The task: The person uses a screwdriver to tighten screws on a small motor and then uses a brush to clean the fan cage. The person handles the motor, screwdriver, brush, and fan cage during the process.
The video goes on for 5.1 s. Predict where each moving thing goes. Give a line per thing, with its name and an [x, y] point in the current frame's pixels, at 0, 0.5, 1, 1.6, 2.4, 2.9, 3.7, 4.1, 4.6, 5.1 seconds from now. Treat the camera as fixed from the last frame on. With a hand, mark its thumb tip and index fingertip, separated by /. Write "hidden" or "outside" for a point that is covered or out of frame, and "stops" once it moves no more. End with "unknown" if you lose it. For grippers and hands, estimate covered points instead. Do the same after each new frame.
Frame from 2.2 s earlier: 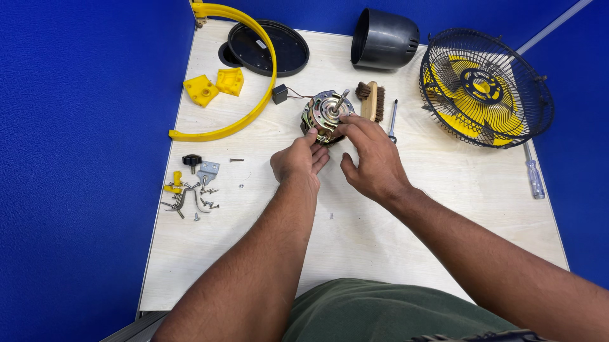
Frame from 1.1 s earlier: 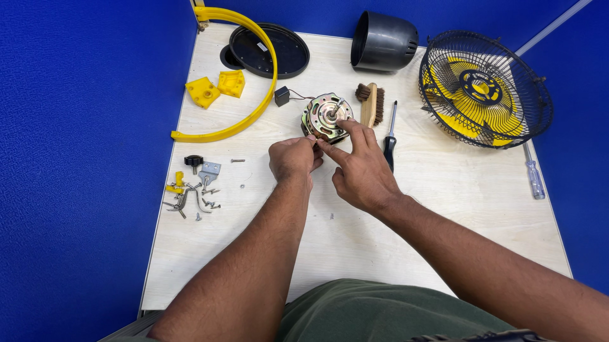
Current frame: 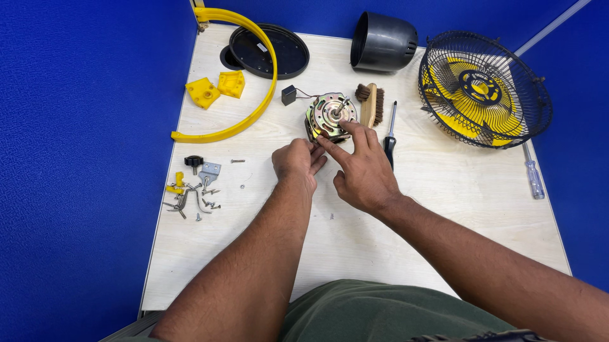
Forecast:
black-handled screwdriver: [389, 143] [389, 143] [389, 143] [389, 143] [389, 143] [389, 143] [395, 148] [429, 97] [392, 104] [379, 97]
left hand: [306, 144]/[312, 143] [308, 144]/[310, 142] [306, 144]/[307, 142] [311, 129]/[311, 136] [313, 135]/[313, 138] [311, 139]/[315, 143] [315, 137]/[313, 140] [325, 133]/[320, 137] [316, 134]/[322, 136] [315, 134]/[321, 138]
right hand: [347, 174]/[322, 140] [349, 173]/[320, 140] [349, 172]/[320, 139] [348, 175]/[326, 139] [350, 172]/[325, 139] [351, 180]/[324, 139] [381, 174]/[387, 151] [434, 101]/[476, 75] [391, 100]/[417, 56] [378, 96]/[398, 51]

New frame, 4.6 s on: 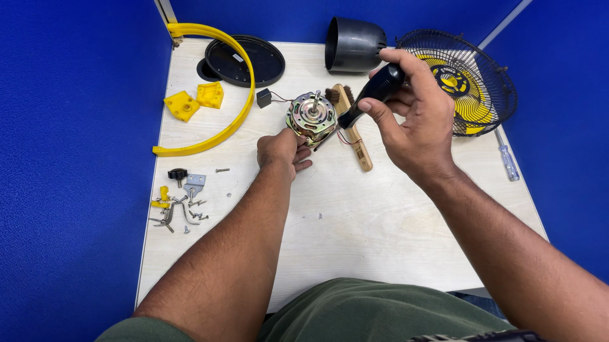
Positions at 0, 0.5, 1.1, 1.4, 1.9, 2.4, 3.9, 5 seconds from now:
black-handled screwdriver: [361, 106] [347, 100] [343, 98] [342, 101] [340, 98] [341, 100] [337, 99] [338, 104]
right hand: [362, 100]/[382, 55] [349, 98]/[364, 52] [352, 83]/[364, 29] [351, 86]/[356, 49] [363, 79]/[358, 38] [347, 84]/[351, 53] [343, 73]/[338, 39] [339, 88]/[339, 58]

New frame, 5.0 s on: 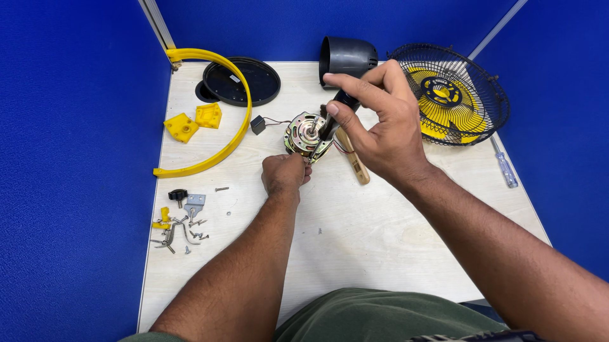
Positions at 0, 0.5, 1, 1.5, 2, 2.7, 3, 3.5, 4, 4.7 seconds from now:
right hand: [332, 108]/[330, 81] [331, 104]/[325, 70] [336, 106]/[324, 68] [327, 111]/[322, 80] [335, 102]/[327, 68] [330, 106]/[331, 79] [329, 101]/[321, 78] [328, 108]/[330, 78] [333, 107]/[337, 76] [327, 110]/[323, 82]

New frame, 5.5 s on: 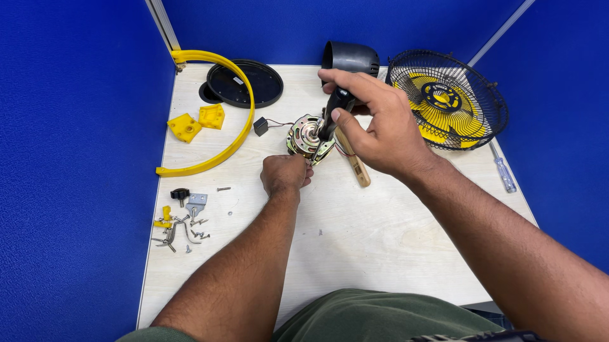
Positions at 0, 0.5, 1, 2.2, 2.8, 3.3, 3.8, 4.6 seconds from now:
black-handled screwdriver: [329, 123] [331, 124] [333, 124] [338, 124] [337, 122] [345, 120] [346, 123] [378, 124]
left hand: [301, 162]/[299, 163] [301, 163]/[299, 164] [303, 167]/[280, 151] [313, 174]/[319, 114] [311, 166]/[315, 114] [314, 164]/[311, 114] [312, 170]/[315, 119] [309, 170]/[308, 117]
right hand: [337, 113]/[322, 74] [328, 112]/[331, 83] [337, 116]/[333, 69] [331, 116]/[343, 83] [334, 118]/[336, 72] [340, 113]/[353, 74] [350, 118]/[355, 85] [395, 107]/[417, 90]

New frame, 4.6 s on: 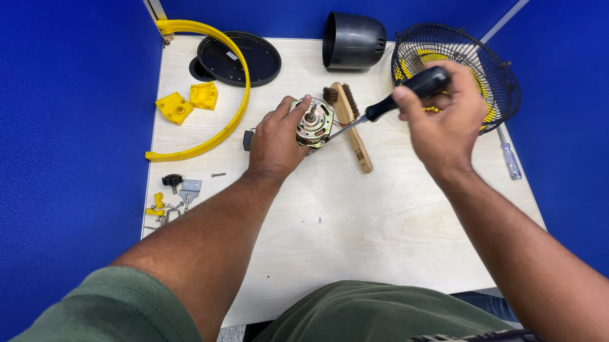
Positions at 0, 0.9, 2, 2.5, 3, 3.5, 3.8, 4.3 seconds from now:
black-handled screwdriver: [383, 106] [389, 144] stops
long metal screw: [218, 175] [218, 175] [226, 176] [264, 169] [307, 162] [294, 148] [287, 143] [284, 139]
left hand: [309, 154]/[309, 98] [277, 157]/[288, 99] [227, 180]/[223, 163] [259, 172]/[253, 162] [304, 161]/[306, 159] [293, 149]/[295, 143] [286, 140]/[288, 138] [284, 138]/[281, 140]
right hand: [402, 88]/[427, 71] [389, 177]/[391, 162] [315, 235]/[303, 223] [311, 218]/[305, 209] [311, 169]/[312, 159] [300, 156]/[300, 148] [297, 157]/[295, 144] [302, 155]/[304, 152]

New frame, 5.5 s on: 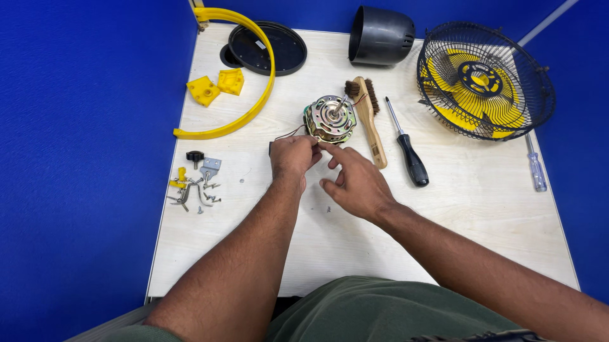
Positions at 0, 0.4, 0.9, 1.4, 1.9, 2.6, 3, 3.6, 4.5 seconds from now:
small metal fan motor: [330, 120] [326, 124] [329, 123] [328, 126] [321, 124] stops
left hand: [313, 139]/[318, 141] [308, 143]/[312, 143] [264, 183]/[248, 171] [262, 182]/[261, 178] [306, 155]/[303, 152] [307, 152]/[306, 148] [302, 147]/[305, 147] [307, 151]/[309, 149] [300, 148]/[304, 145]
right hand: [326, 186]/[324, 146] [337, 195]/[321, 144] [341, 195]/[324, 146] [344, 199]/[325, 148] [346, 197]/[326, 146] [347, 198]/[325, 148] stops

